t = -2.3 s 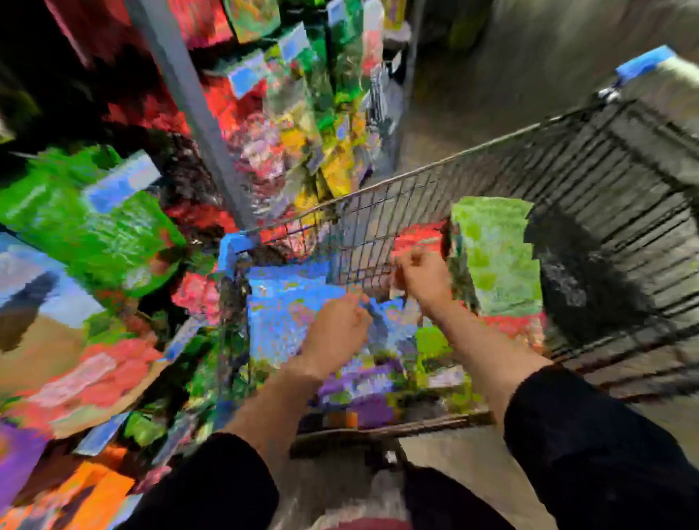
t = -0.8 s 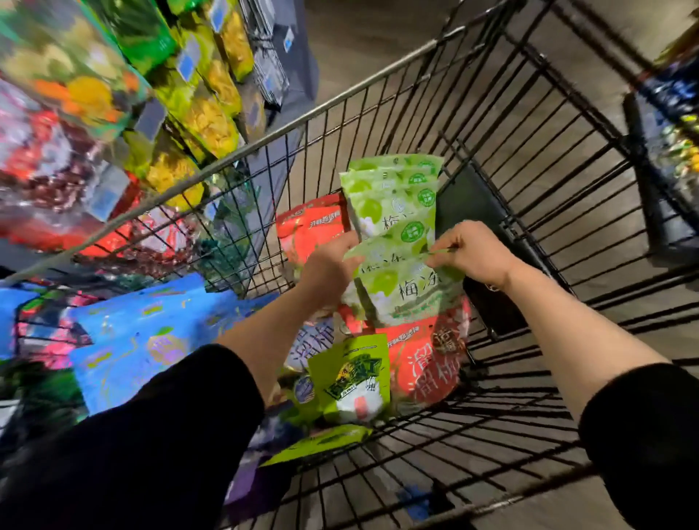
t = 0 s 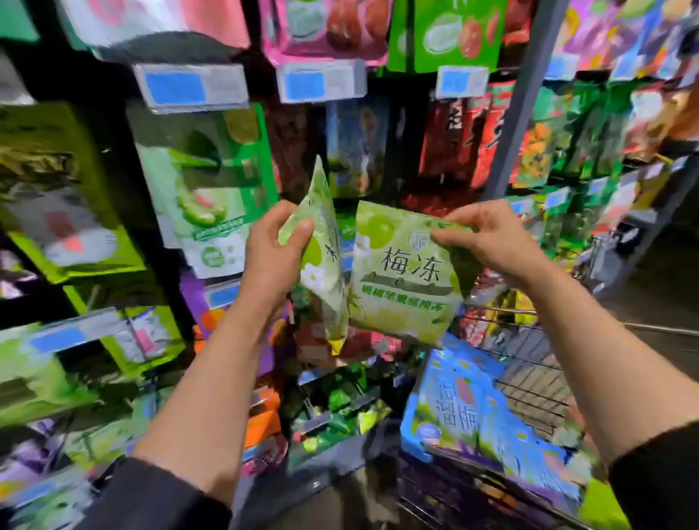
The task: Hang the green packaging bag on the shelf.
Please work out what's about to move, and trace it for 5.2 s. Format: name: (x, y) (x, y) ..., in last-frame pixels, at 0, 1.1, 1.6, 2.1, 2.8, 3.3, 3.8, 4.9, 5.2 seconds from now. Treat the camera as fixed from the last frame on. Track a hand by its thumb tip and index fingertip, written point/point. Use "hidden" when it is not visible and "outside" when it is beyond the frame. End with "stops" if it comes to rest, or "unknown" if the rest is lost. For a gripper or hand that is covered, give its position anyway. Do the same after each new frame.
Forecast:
light green plum jelly bag: (406, 273) outside outside outside outside outside outside hidden hidden
light green plum jelly bag: (322, 257) hidden hidden hidden hidden hidden hidden outside outside
right hand: (430, 237)/(439, 246) outside outside outside outside outside outside outside outside

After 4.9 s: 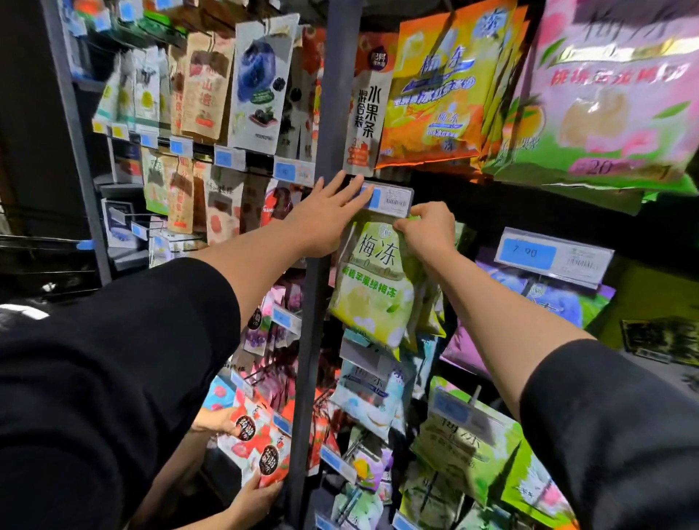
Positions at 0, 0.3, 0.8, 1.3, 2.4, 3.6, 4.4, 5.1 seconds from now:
light green plum jelly bag: (377, 279) (362, 280) (349, 280) (360, 270) hidden hidden hidden hidden
right hand: (393, 219)/(398, 218) (390, 228)/(391, 231) (397, 228)/(396, 231) (405, 225)/(413, 228) unknown

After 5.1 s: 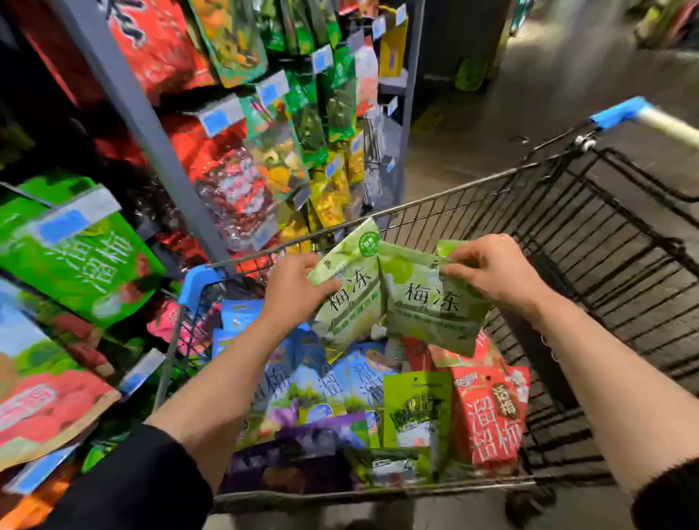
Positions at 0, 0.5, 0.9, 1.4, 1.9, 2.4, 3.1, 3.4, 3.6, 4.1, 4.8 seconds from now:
light green plum jelly bag: (349, 290) outside hidden hidden hidden hidden hidden hidden hidden hidden hidden
right hand: (440, 271)/(460, 282) outside unknown

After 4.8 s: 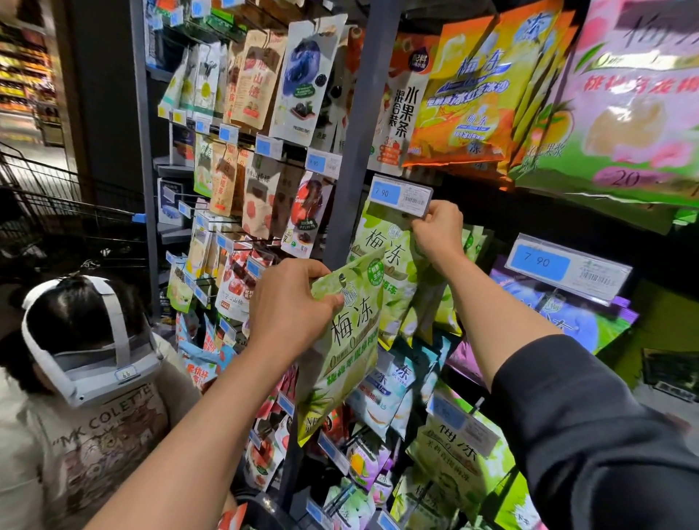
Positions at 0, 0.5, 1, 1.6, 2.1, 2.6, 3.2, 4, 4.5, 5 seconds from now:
light green plum jelly bag: (393, 268) (401, 256) (412, 223) hidden hidden hidden hidden hidden hidden hidden
light green plum jelly bag: (342, 339) (343, 334) (378, 302) (384, 269) (380, 271) (393, 268) hidden hidden hidden hidden
left hand: (348, 294)/(339, 286) (351, 291)/(343, 284) (387, 255)/(383, 240) (355, 226)/(386, 183) (354, 225)/(386, 183) (359, 257)/(386, 208) outside unknown
right hand: (418, 222)/(413, 225) (426, 215)/(431, 228) (394, 258)/(394, 254) (409, 225)/(415, 235) (429, 240)/(423, 244) (434, 253)/(467, 246) outside unknown

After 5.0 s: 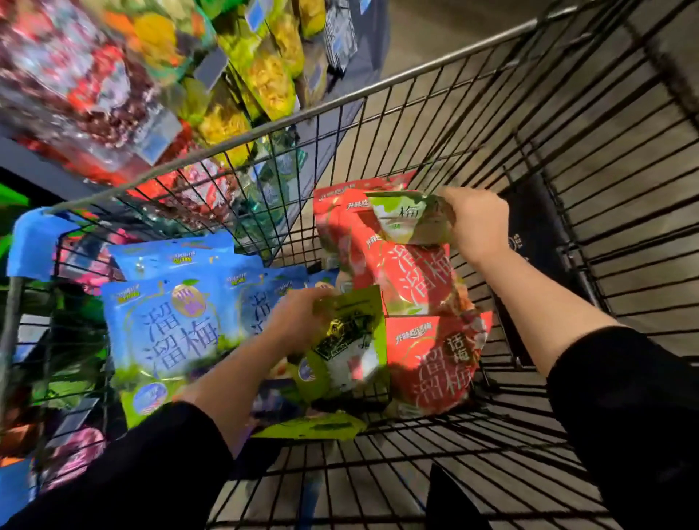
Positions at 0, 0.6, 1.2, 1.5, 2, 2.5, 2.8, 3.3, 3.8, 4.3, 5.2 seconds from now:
light green plum jelly bag: (408, 216) outside hidden hidden hidden hidden hidden hidden hidden hidden hidden
lime green plum slice pouch: (341, 344) outside hidden hidden hidden hidden hidden hidden hidden hidden hidden
left hand: (329, 309)/(335, 296) outside unknown
right hand: (440, 211)/(439, 204) outside unknown

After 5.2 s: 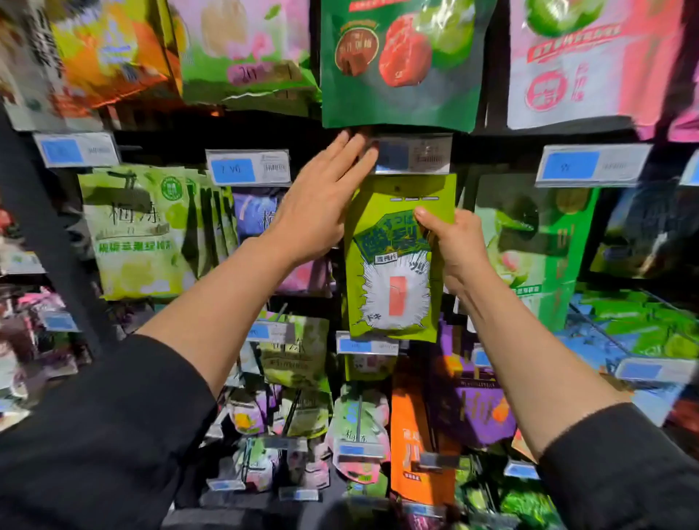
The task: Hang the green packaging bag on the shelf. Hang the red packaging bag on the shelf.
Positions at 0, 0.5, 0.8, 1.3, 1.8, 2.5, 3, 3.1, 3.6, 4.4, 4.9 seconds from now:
lime green plum slice pouch: (398, 257) (391, 258) (388, 260) (389, 243) (395, 232) hidden hidden hidden hidden hidden hidden
left hand: (341, 199)/(364, 157) (328, 203)/(364, 151) (330, 205)/(365, 150) (335, 214)/(366, 153) (523, 351)/(525, 303) outside outside outside outside outside outside
right hand: (415, 215)/(415, 214) (408, 205)/(408, 202) (404, 201)/(408, 208) (406, 195)/(417, 190) (539, 316)/(542, 315) unknown

